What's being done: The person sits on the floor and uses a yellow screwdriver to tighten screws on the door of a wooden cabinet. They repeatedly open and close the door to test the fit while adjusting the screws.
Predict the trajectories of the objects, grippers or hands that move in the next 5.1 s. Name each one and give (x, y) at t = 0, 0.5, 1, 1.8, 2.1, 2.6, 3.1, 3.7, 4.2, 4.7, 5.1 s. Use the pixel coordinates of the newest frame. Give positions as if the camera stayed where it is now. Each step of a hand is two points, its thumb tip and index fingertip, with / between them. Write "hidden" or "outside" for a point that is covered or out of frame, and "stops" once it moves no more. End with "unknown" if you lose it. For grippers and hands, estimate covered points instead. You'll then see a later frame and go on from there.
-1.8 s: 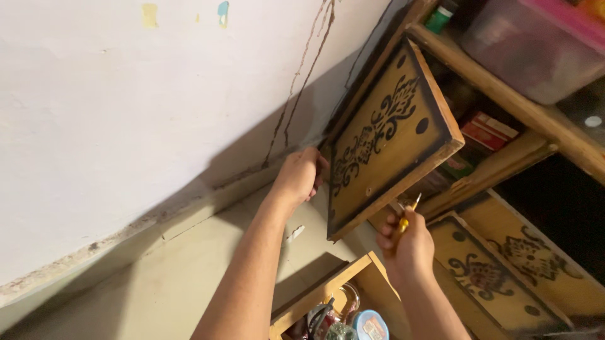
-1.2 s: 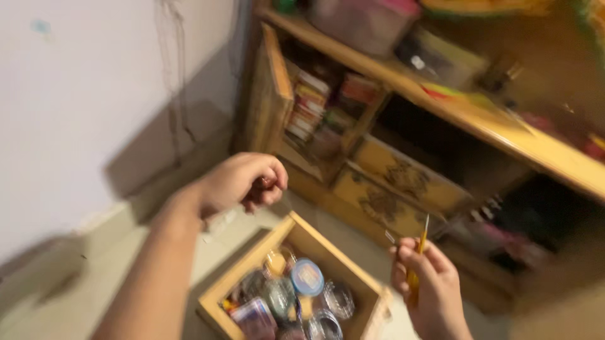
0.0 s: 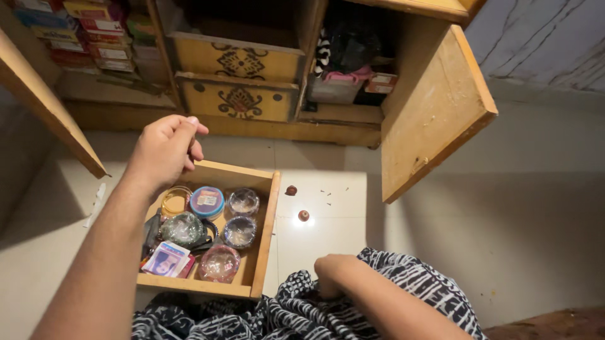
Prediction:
wooden cabinet door with black floral pattern: (43, 104) (43, 104) (43, 104) (43, 104) (43, 104) (43, 104) (43, 104) outside (9, 61) (1, 50) (2, 46)
yellow screwdriver: (315, 228) (301, 230) (292, 243) (292, 243) (292, 243) (292, 243) hidden hidden hidden hidden hidden
small brown round knob: hidden hidden (173, 183) hidden hidden hidden hidden hidden outside (6, 123) (5, 119)
left hand: (193, 121)/(204, 135) (195, 128)/(204, 141) (167, 177)/(183, 175) (243, 225)/(247, 214) (244, 227)/(245, 226) (192, 191)/(198, 190) (94, 136)/(93, 140) outside outside outside outside
right hand: (329, 295)/(331, 284) (313, 232)/(307, 231) (307, 234)/(306, 228) (272, 219)/(265, 216) (272, 220)/(269, 218) (241, 195)/(234, 179) (115, 141)/(99, 122) (44, 102)/(48, 100) (42, 110)/(54, 111) (15, 122)/(22, 106) (10, 122)/(26, 107)

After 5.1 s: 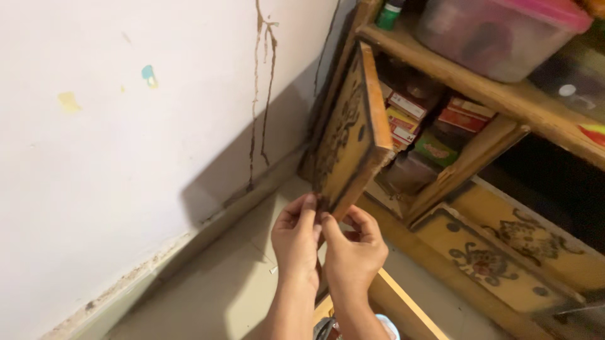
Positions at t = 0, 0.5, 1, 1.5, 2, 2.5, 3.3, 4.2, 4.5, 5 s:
left hand: (311, 197)/(313, 194) (329, 208)/(324, 195) (324, 211)/(329, 192) (323, 209)/(329, 192) (322, 203)/(326, 193) (326, 201)/(326, 187) (329, 205)/(332, 192) (321, 196)/(320, 196) (328, 207)/(327, 194) (327, 199)/(326, 198)

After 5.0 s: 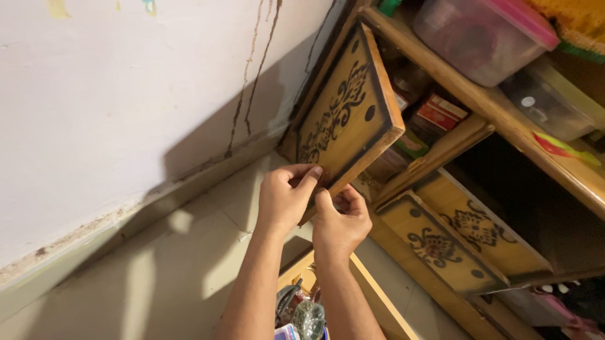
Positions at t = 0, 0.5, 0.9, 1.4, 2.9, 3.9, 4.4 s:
left hand: (318, 168)/(316, 168) (325, 178)/(326, 161) (322, 160)/(316, 179) (316, 158)/(315, 160) (328, 182)/(329, 163) (328, 176)/(331, 162) (323, 180)/(323, 167)

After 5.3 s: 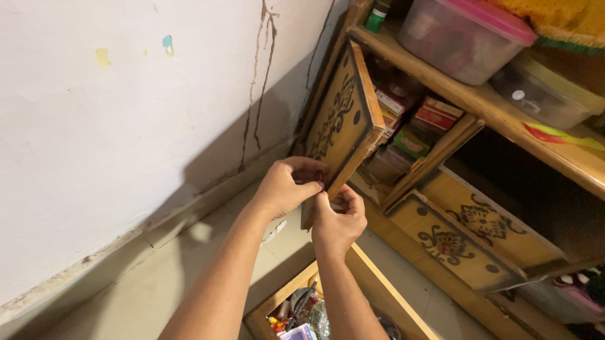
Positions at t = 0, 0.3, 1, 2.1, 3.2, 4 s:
wooden cabinet door with black floral pattern: (341, 123) (342, 123) (342, 124) (338, 118) (322, 114) (294, 136)
small brown round knob: (317, 177) (315, 181) (305, 171) hidden hidden hidden
left hand: (321, 184)/(324, 169) (319, 171)/(317, 183) (301, 155)/(305, 174) (329, 180)/(310, 181) (298, 174)/(282, 155) (299, 172)/(284, 152)
right hand: (325, 191)/(337, 185) (324, 191)/(337, 185) (321, 192)/(335, 186) (329, 191)/(323, 177) (310, 188)/(304, 169) (437, 305)/(433, 298)

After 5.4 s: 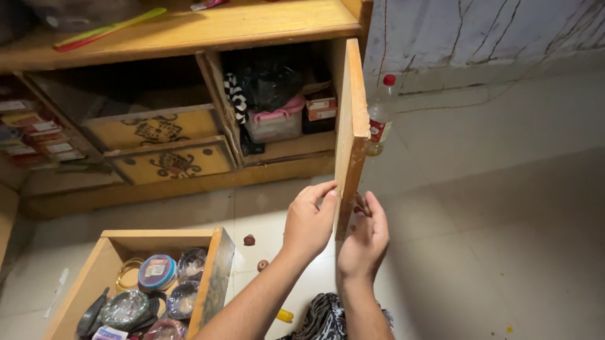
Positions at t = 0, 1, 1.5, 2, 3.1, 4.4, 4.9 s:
wooden cabinet door with black floral pattern: (6, 222) (6, 222) (6, 222) outside (5, 148) outside outside
wooden cabinet door with scuffed plain face: (351, 137) (364, 141) (364, 141) hidden hidden hidden hidden
left hand: (333, 191)/(335, 182) (218, 221)/(221, 224) outside outside outside outside outside
right hand: (366, 209)/(368, 193) (228, 240)/(223, 220) (83, 260)/(77, 246) outside outside outside outside

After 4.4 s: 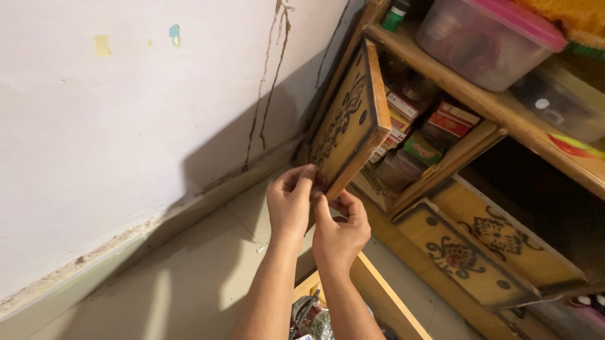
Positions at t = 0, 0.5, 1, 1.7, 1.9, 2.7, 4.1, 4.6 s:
left hand: (311, 170)/(315, 167) (316, 170)/(321, 169) (318, 171)/(322, 169) (321, 182)/(325, 171) (314, 172)/(320, 166) (323, 178)/(327, 167) (326, 182)/(325, 173) (318, 183)/(319, 179)

